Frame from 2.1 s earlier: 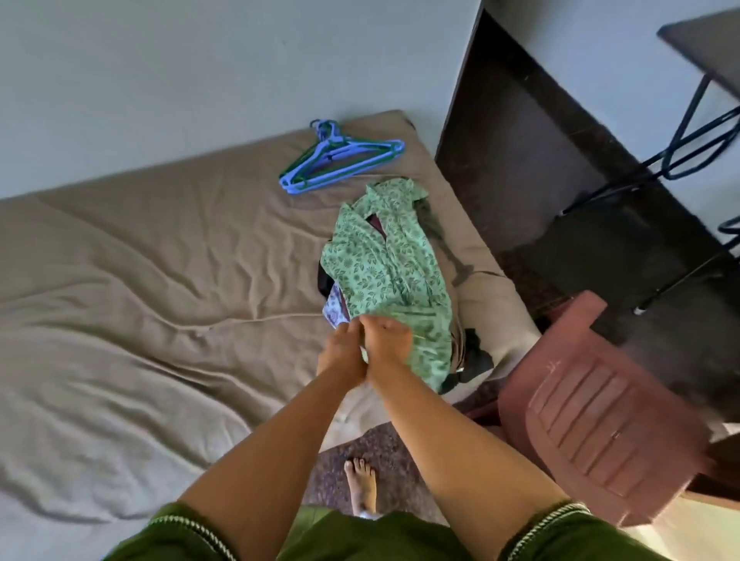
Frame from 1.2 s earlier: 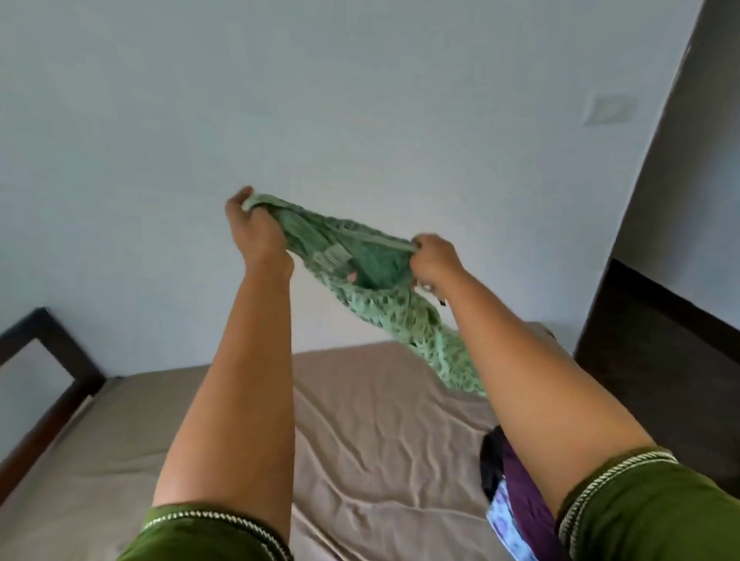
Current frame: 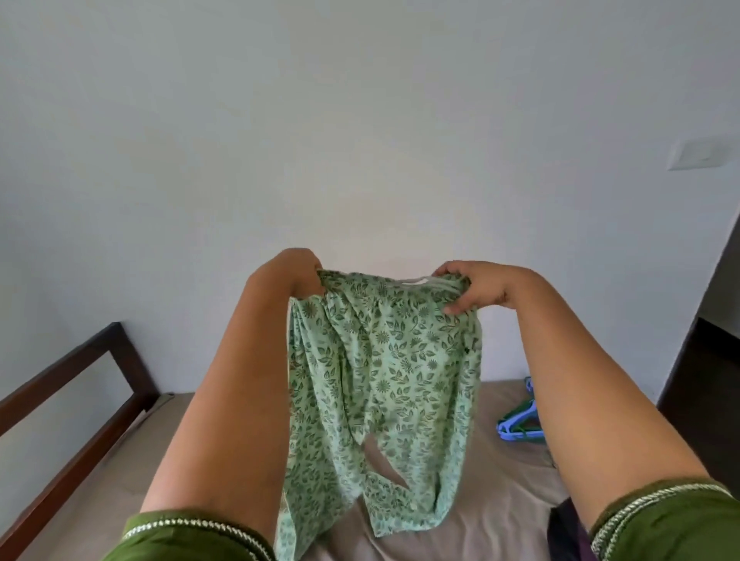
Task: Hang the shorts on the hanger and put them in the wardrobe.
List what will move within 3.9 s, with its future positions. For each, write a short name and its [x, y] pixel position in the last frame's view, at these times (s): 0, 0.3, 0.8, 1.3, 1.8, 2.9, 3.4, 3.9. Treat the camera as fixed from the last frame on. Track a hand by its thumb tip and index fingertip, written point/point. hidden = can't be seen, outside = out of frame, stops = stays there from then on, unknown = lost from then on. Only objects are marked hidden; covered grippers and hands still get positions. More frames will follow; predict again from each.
green leaf-print shorts: [382, 382] [382, 332] [399, 400] [371, 362] [390, 338] [383, 323] [374, 338] [413, 411]
left hand: [320, 289]/[314, 289] [318, 240]/[310, 238] [384, 256]/[386, 274] [374, 217]/[378, 216] [378, 351]/[360, 339] [317, 325]/[313, 324] [316, 306]/[319, 315] [373, 333]/[383, 329]
right hand: [445, 318]/[432, 283] [479, 220]/[471, 214] [394, 227]/[388, 244] [376, 248]/[367, 198] [380, 213]/[387, 182] [474, 232]/[488, 215] [461, 247]/[478, 225] [389, 355]/[381, 333]

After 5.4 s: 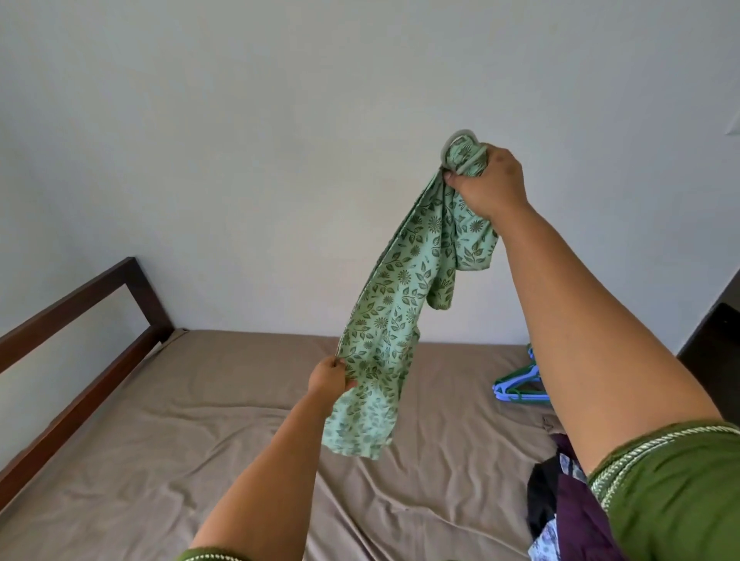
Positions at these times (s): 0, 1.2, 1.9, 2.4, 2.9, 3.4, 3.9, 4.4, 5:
green leaf-print shorts: [405, 289] [415, 385] [373, 359] [378, 355] [391, 357] [387, 343] [386, 355] [376, 368] [511, 429]
left hand: [341, 369]/[348, 369] [421, 321]/[435, 325] [364, 308]/[377, 315] [321, 272]/[314, 285] [340, 286]/[341, 273] [349, 284]/[342, 279] [347, 275]/[333, 278] [391, 289]/[387, 286] [492, 351]/[490, 347]
right hand: [446, 171]/[462, 153] [442, 282]/[463, 306] [422, 313]/[418, 318] [429, 248]/[423, 267] [429, 277]/[426, 260] [423, 285]/[421, 264] [428, 270]/[433, 268] [405, 336]/[411, 323] [522, 381]/[521, 378]

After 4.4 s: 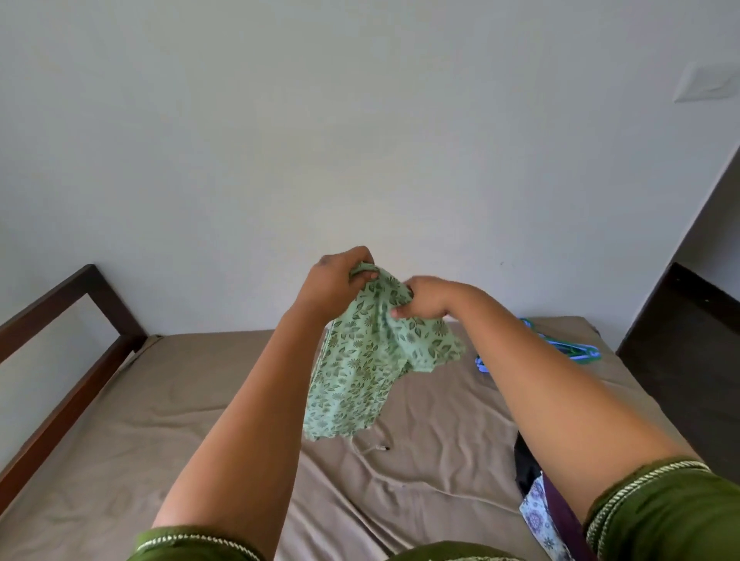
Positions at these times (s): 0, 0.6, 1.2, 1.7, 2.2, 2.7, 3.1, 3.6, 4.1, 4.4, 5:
green leaf-print shorts: [364, 353] [498, 397] [583, 392] [560, 403] [562, 398] [555, 351] [504, 322] [455, 348] [468, 373] [476, 338] [470, 330]
green plastic hanger: hidden hidden [557, 333] [557, 333] [558, 332] [534, 283] [532, 261] [549, 297] [498, 282] [475, 249] [498, 230]
left hand: [372, 272]/[368, 270] [473, 325]/[471, 321] [539, 373]/[535, 374] [498, 364]/[494, 372] [527, 361]/[529, 353] [478, 333]/[490, 341] [441, 315]/[455, 342] [431, 323]/[437, 357] [378, 325]/[387, 340] [335, 303]/[349, 314] [419, 265]/[396, 282]
right hand: [390, 318]/[394, 305] [505, 351]/[503, 348] [603, 367]/[597, 365] [583, 386]/[579, 384] [592, 381]/[585, 380] [560, 320]/[546, 322] [522, 289]/[525, 277] [453, 248]/[452, 235] [480, 325]/[477, 329] [487, 293]/[497, 292] [498, 287]/[511, 291]

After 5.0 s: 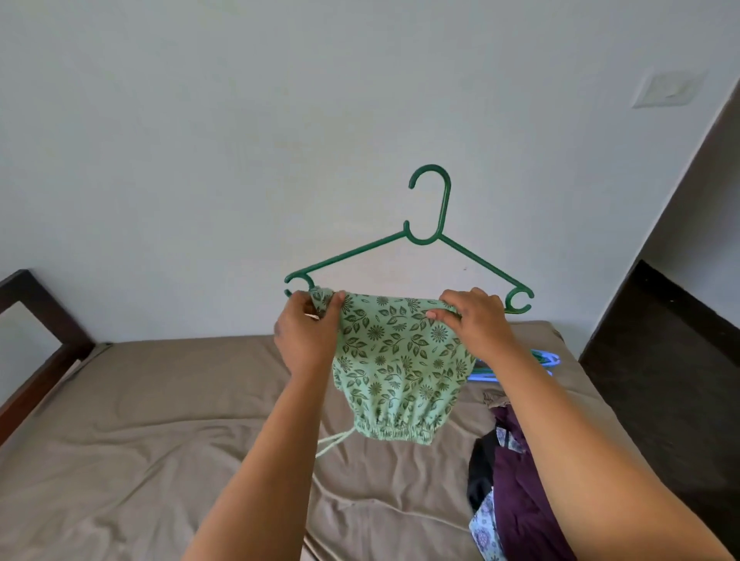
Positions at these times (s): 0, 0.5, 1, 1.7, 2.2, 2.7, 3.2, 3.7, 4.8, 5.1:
green leaf-print shorts: [395, 359] [418, 369] [429, 370] outside hidden hidden hidden hidden hidden hidden
green plastic hanger: [416, 254] [410, 269] [436, 271] outside hidden hidden hidden hidden hidden hidden
left hand: [340, 288]/[317, 306] [364, 274]/[362, 299] [386, 271]/[367, 303] outside/[606, 555] unknown
right hand: [426, 312]/[445, 314] [440, 303]/[447, 316] [447, 326]/[456, 302] outside unknown

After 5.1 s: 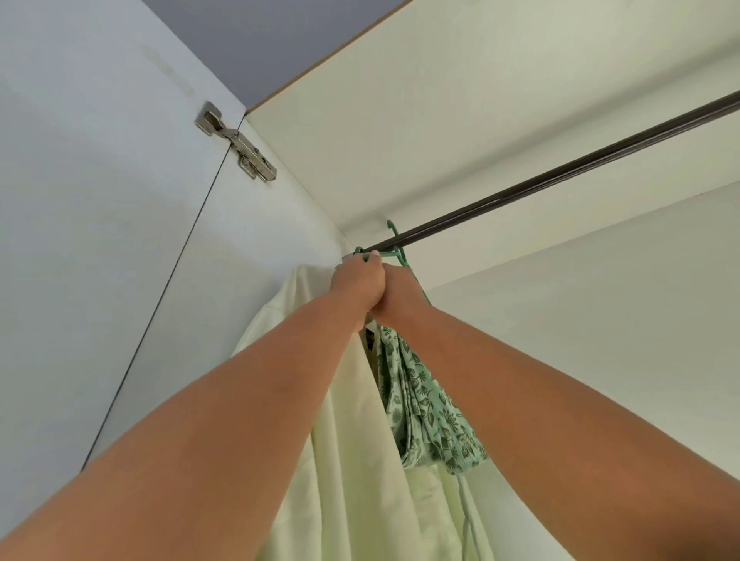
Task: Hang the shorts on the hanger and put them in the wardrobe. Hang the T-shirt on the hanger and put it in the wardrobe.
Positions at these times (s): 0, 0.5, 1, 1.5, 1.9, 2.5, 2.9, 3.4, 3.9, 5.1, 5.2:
green leaf-print shorts: [425, 411] [421, 437] [458, 433] hidden hidden hidden hidden hidden hidden hidden hidden
green plastic hanger: [395, 252] [412, 275] [437, 270] hidden hidden hidden hidden hidden hidden hidden hidden
left hand: [373, 250]/[374, 259] [346, 257]/[350, 276] [32, 477]/[52, 410] unknown
right hand: [373, 291]/[370, 283] [350, 303]/[357, 287] outside/[162, 499] unknown

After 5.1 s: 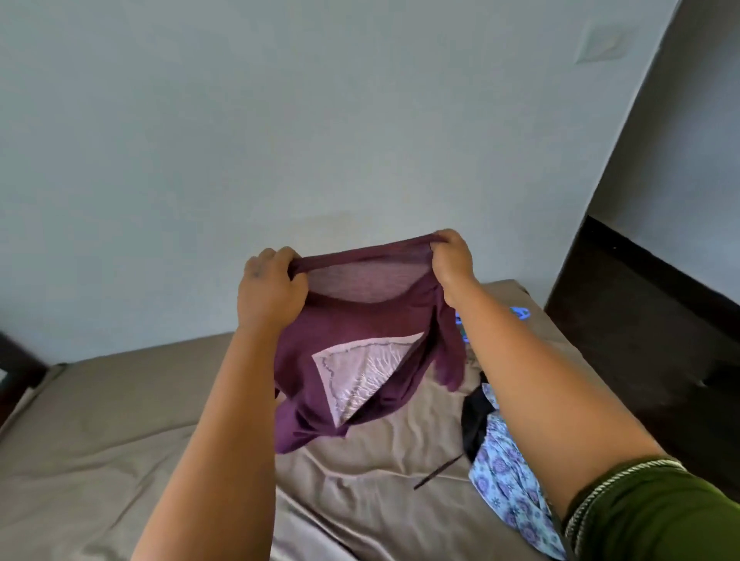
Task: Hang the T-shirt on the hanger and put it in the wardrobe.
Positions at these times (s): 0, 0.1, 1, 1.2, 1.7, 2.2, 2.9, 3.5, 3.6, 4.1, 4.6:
purple printed T-shirt: [361, 341] [359, 338] [397, 408] [395, 405] [373, 386] [380, 350] [332, 392] [325, 385] [330, 385] [343, 381] [340, 368]
blue plastic hanger: [509, 318] [509, 318] [509, 318] [461, 326] [410, 318] [387, 315] [446, 234] [381, 305] [375, 301] [373, 295] [360, 276]
left hand: [293, 274]/[295, 263] [286, 284]/[296, 273] [398, 342]/[399, 354] [391, 349]/[396, 358] [391, 318]/[395, 326] [381, 260]/[386, 271] [314, 276]/[313, 301] [303, 271]/[312, 281] [299, 269]/[310, 282] [266, 280]/[276, 279] [219, 290]/[229, 280]
right hand: [432, 248]/[424, 238] [425, 249]/[421, 246] [446, 340]/[446, 338] [449, 342]/[446, 340] [398, 345]/[400, 349] [388, 311]/[392, 295] [456, 237]/[455, 233] [391, 304]/[389, 312] [392, 305]/[388, 313] [388, 290]/[385, 300] [382, 270]/[371, 278]

